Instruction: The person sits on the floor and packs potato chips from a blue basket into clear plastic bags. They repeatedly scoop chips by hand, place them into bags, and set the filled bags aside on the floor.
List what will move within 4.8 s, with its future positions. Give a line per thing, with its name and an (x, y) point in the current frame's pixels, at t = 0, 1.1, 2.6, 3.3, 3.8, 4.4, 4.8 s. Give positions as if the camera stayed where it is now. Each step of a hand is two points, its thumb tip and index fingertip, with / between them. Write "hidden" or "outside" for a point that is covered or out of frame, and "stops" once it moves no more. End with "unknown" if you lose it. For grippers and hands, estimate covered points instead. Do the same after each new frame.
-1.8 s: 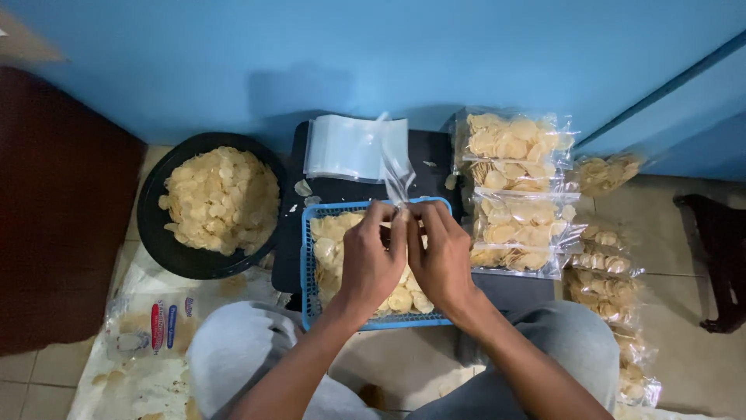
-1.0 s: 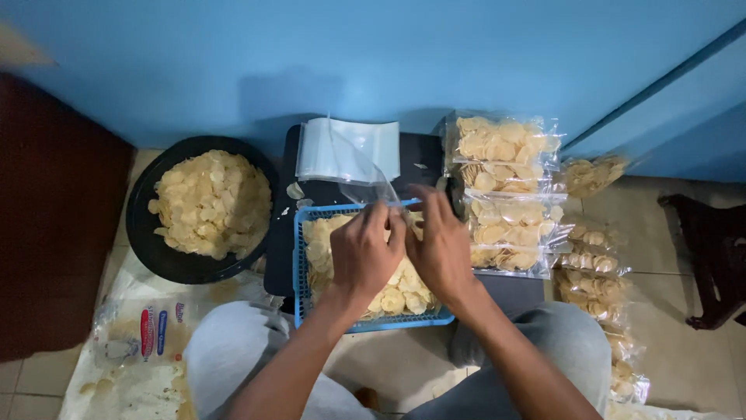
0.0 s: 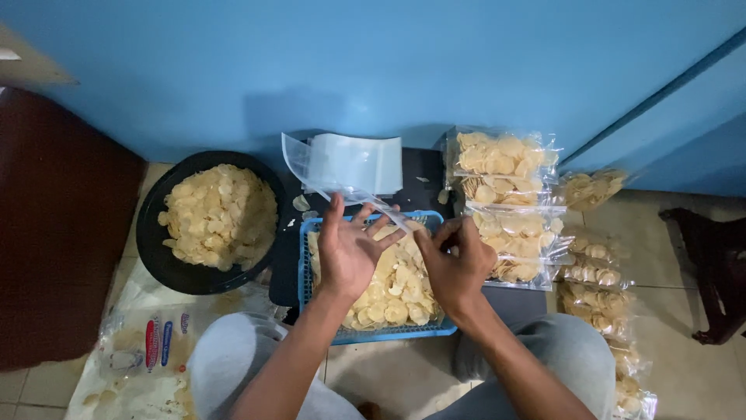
clear plastic zip bag: (344, 192) (342, 196) (397, 161) (423, 197) (437, 242) (406, 280) (407, 285)
left hand: (333, 201)/(350, 203) (329, 198)/(352, 210) (440, 244)/(392, 191) (428, 251)/(420, 262) (464, 318)/(448, 326) (365, 216)/(363, 211) (350, 214)/(360, 204)
right hand: (423, 226)/(442, 242) (411, 214)/(415, 213) (412, 225)/(404, 187) (426, 202)/(412, 181) (413, 202)/(400, 211) (361, 257)/(351, 235) (363, 258)/(352, 225)

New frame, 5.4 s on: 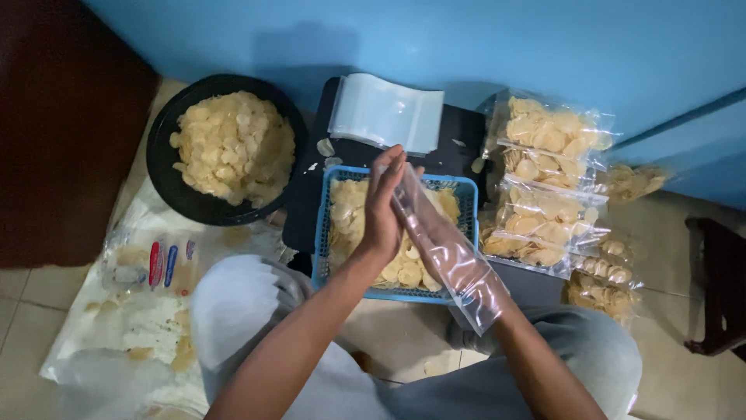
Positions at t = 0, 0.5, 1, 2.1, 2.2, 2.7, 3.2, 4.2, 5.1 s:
clear plastic zip bag: (441, 247) (592, 252) (667, 291) (468, 233) (474, 231) (470, 235) (508, 221) (523, 208) (526, 220)
left hand: (400, 163)/(402, 146) (615, 198)/(567, 156) (719, 229)/(666, 180) (458, 227)/(445, 250) (473, 256)/(459, 271) (478, 294)/(462, 305) (507, 303)/(488, 299) (495, 288)/(484, 290) (504, 294)/(495, 294)
right hand: (421, 224)/(418, 202) (533, 248)/(536, 246) (586, 253)/(601, 233) (455, 206)/(462, 161) (464, 203)/(469, 159) (476, 211)/(460, 167) (506, 176)/(511, 146) (528, 154)/(514, 131) (515, 165)/(513, 130)

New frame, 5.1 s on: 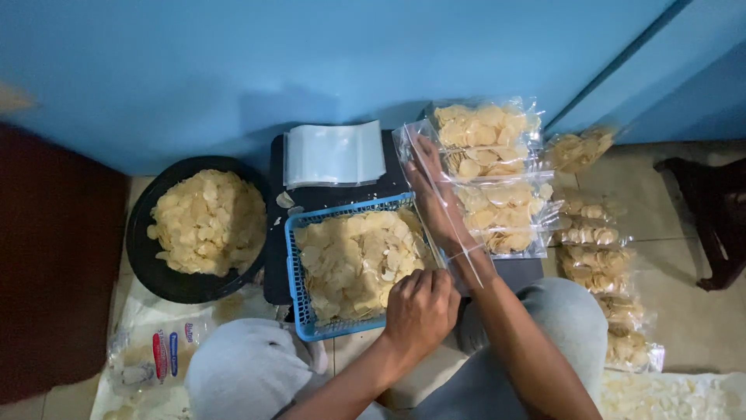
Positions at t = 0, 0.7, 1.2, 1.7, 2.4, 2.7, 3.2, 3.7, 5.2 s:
clear plastic zip bag: (443, 208) (377, 249) (366, 239) (344, 209) (304, 206) (300, 201) (310, 207) (320, 209) (335, 210)
first handful of potato chips: hidden hidden hidden hidden hidden hidden hidden (391, 252) (373, 232)
left hand: (449, 280)/(443, 282) (326, 193)/(340, 179) (338, 189)/(345, 193) (318, 181)/(340, 185) (280, 194)/(322, 203) (271, 190)/(317, 201) (285, 193)/(329, 211) (298, 196)/(334, 216) (327, 198)/(355, 213)
right hand: (409, 165)/(410, 134) (354, 234)/(343, 194) (366, 246)/(350, 208) (377, 231)/(361, 216) (399, 287)/(400, 255) (411, 246)/(409, 241) (407, 258)/(391, 250) (393, 281)/(385, 269) (384, 230)/(379, 218)

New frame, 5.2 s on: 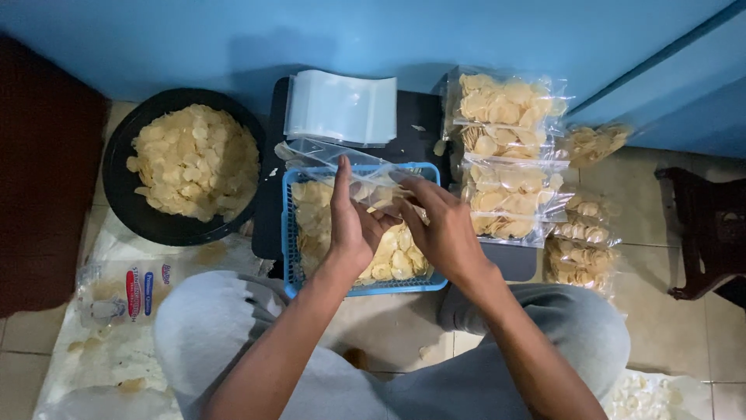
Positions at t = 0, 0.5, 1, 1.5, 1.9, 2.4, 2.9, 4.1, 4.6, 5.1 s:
clear plastic zip bag: (347, 170) (366, 180) (379, 187) (398, 178) (370, 175) (369, 178) (371, 188) (371, 189) (383, 191) (368, 173)
first handful of potato chips: (387, 201) (385, 195) (377, 190) (394, 201) (369, 195) (366, 193) (366, 201) hidden hidden hidden
second handful of potato chips: hidden hidden hidden hidden hidden hidden (407, 192) (407, 188) (396, 176) hidden
left hand: (342, 156)/(364, 176) (334, 149)/(377, 181) (328, 152)/(392, 184) (437, 237)/(354, 123) (388, 211)/(352, 110) (372, 212)/(354, 118) (368, 223)/(356, 133) (373, 227)/(362, 137) (391, 228)/(379, 135) (394, 209)/(351, 114)
right hand: (400, 200)/(397, 186) (411, 198)/(395, 187) (422, 210)/(413, 202) (422, 189)/(424, 192) (398, 199)/(395, 184) (423, 223)/(423, 229) (409, 206)/(407, 201) (405, 199)/(409, 193) (395, 185)/(406, 175) (438, 174)/(442, 180)

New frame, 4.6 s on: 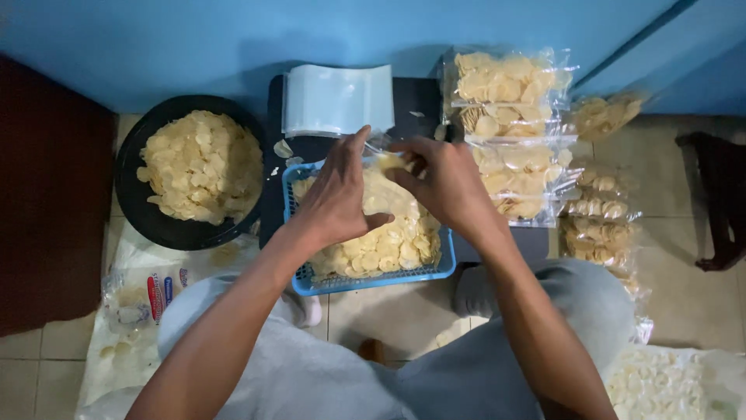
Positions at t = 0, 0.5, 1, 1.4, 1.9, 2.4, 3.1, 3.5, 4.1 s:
clear plastic zip bag: (379, 181) (361, 164) (369, 176) (371, 176) (376, 179) stops
third handful of potato chips: hidden hidden hidden (410, 191) (414, 201) (424, 148) (384, 175) hidden hidden
left hand: (391, 218)/(370, 125) (390, 199)/(338, 106) (387, 213)/(349, 121) (383, 212)/(350, 123) (387, 221)/(361, 129) (382, 226)/(356, 134) (394, 226)/(365, 131) (389, 219)/(356, 126) (386, 222)/(357, 131)
right hand: (389, 174)/(400, 163) (435, 159)/(440, 165) (421, 227)/(425, 227) (415, 201)/(411, 194) (415, 223)/(422, 208) (424, 162)/(423, 148) (401, 174)/(390, 162) (442, 219)/(444, 222) (420, 223)/(424, 229)

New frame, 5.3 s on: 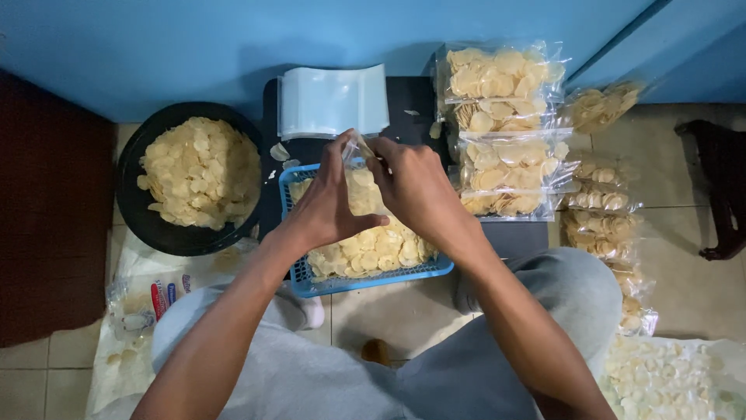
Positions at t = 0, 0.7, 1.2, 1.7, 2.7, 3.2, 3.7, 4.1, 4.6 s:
fifth handful of potato chips: hidden hidden (407, 176) (421, 140) hidden hidden hidden hidden hidden
sixth handful of potato chips: hidden hidden hidden hidden hidden (409, 174) (399, 151) (386, 155) (377, 158)
left hand: (392, 221)/(354, 129) (382, 216)/(345, 126) (383, 218)/(338, 122) (378, 222)/(341, 131) (376, 209)/(339, 128) (376, 207)/(337, 129) (380, 212)/(344, 132) (382, 213)/(350, 132) (386, 211)/(350, 129)
right hand: (373, 163)/(368, 157) (410, 193)/(417, 196) (405, 196)/(408, 195) (402, 143)/(423, 151) (414, 131)/(406, 131) (411, 193)/(413, 189) (405, 149)/(404, 147) (375, 159)/(371, 144) (372, 158)/(361, 141)

